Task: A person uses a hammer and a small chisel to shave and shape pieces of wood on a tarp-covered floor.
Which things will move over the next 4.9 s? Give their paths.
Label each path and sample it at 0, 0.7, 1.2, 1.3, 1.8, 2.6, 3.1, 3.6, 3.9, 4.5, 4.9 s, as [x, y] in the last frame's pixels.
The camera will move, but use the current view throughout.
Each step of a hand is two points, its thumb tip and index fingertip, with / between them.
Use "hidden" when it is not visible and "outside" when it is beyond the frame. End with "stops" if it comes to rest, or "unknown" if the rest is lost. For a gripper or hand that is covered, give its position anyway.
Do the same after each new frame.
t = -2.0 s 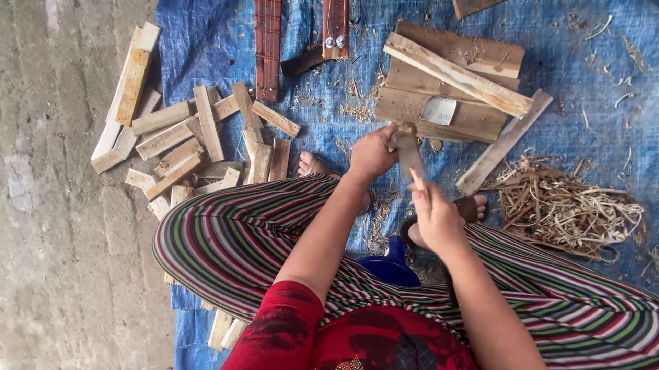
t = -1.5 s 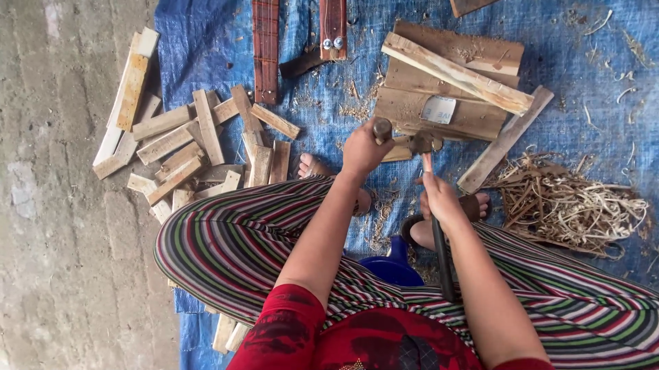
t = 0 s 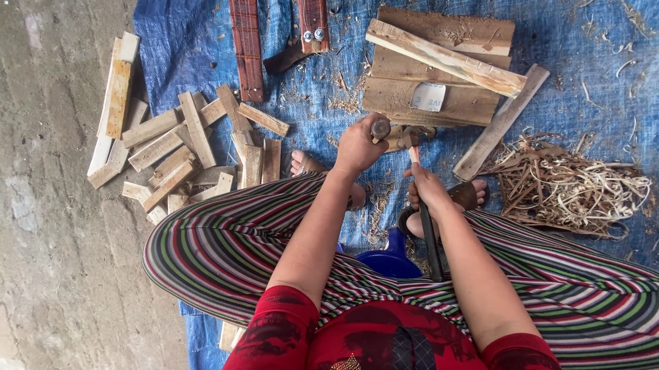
claw hammer with black grip: [418, 177] [447, 167] [420, 179] [431, 181] [446, 172] [448, 173] [437, 180] [421, 204] [438, 203] [450, 210] [425, 190]
small chisel with round handle: [379, 132] [386, 131] [383, 130] [385, 132] [380, 127] [384, 132] [386, 143] [382, 134] [387, 139] [399, 133] [399, 135]
left hand: [384, 144]/[386, 121] [393, 145]/[393, 123] [393, 144]/[389, 121] [392, 146]/[389, 124] [391, 138]/[384, 119] [390, 147]/[390, 125] [390, 154]/[392, 131] [386, 145]/[390, 138] [387, 153]/[386, 131] [393, 148]/[398, 131] [393, 152]/[396, 134]
right hand: [414, 161]/[405, 173] [447, 163]/[419, 162] [418, 185]/[403, 184] [430, 184]/[410, 182] [445, 171]/[421, 173] [446, 172]/[425, 171] [435, 182]/[421, 175] [416, 215]/[404, 199] [428, 213]/[416, 198] [446, 217]/[427, 195] [419, 192]/[406, 190]

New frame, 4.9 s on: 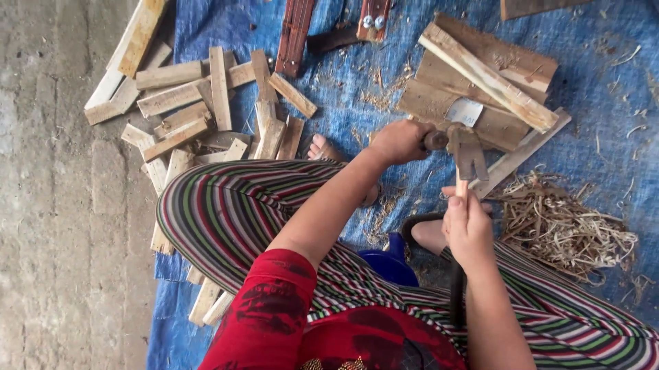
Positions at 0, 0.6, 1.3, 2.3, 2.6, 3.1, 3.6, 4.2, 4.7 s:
claw hammer with black grip: [461, 197] [466, 200] [489, 201] [489, 199] [498, 207] [476, 206] [472, 203] [504, 200] [502, 198]
right hand: [457, 198]/[439, 193] [463, 203]/[445, 197] [492, 199]/[466, 197] [490, 198]/[465, 195] [502, 212]/[467, 203] [471, 206]/[449, 209] [469, 209]/[449, 198] [508, 202]/[477, 195] [506, 197]/[476, 193]

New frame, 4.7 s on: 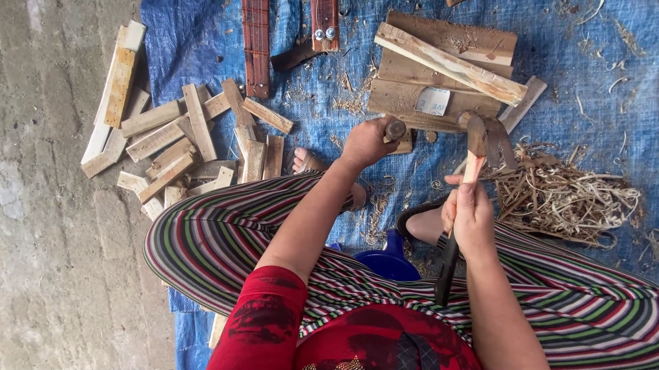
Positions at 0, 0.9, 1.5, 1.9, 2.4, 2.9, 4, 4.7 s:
claw hammer with black grip: [470, 183] [471, 210] [482, 221] [487, 202] [488, 208] [438, 185] [469, 196] [466, 195]
small chisel with round handle: [393, 131] [401, 134] [401, 127] [397, 127] [394, 126] [399, 131] [356, 111] [375, 114]
left hand: [395, 144]/[395, 125] [398, 148]/[398, 130] [402, 140]/[399, 130] [399, 138]/[396, 124] [397, 140]/[391, 123] [400, 147]/[396, 129] [370, 118]/[359, 114] [390, 127]/[375, 120]
right hand: [472, 182]/[446, 182] [450, 204]/[434, 199] [479, 230]/[459, 198] [490, 206]/[464, 189] [492, 218]/[462, 190] [434, 195]/[416, 189] [474, 205]/[442, 189] [471, 199]/[441, 186]

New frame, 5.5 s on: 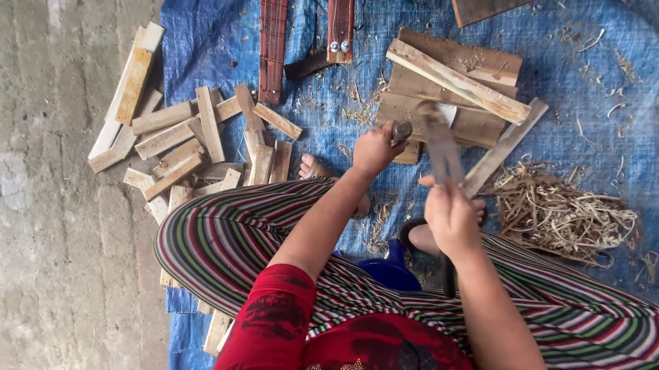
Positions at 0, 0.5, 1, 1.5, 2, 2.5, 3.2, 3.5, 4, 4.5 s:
claw hammer with black grip: [445, 190] [446, 189] [428, 194] [419, 197] [418, 195] [418, 194] [419, 194] [436, 177] [417, 193] [431, 190]
small chisel with round handle: [399, 133] [397, 133] [391, 129] [349, 124] [372, 124] [381, 126] [387, 133] [383, 137] [381, 147] [399, 142]
left hand: [407, 146]/[392, 135] [406, 146]/[393, 133] [403, 144]/[385, 135] [359, 127]/[352, 126] [386, 134]/[370, 132] [397, 138]/[377, 133] [400, 145]/[381, 133] [398, 146]/[381, 138] [403, 151]/[392, 135] [406, 156]/[391, 140]
right hand: [433, 188]/[419, 183] [445, 189]/[424, 187] [423, 181]/[411, 192] [414, 181]/[407, 193] [413, 181]/[407, 193] [414, 180]/[408, 192] [417, 179]/[409, 193] [439, 172]/[424, 177] [414, 197]/[411, 171] [429, 191]/[414, 196]

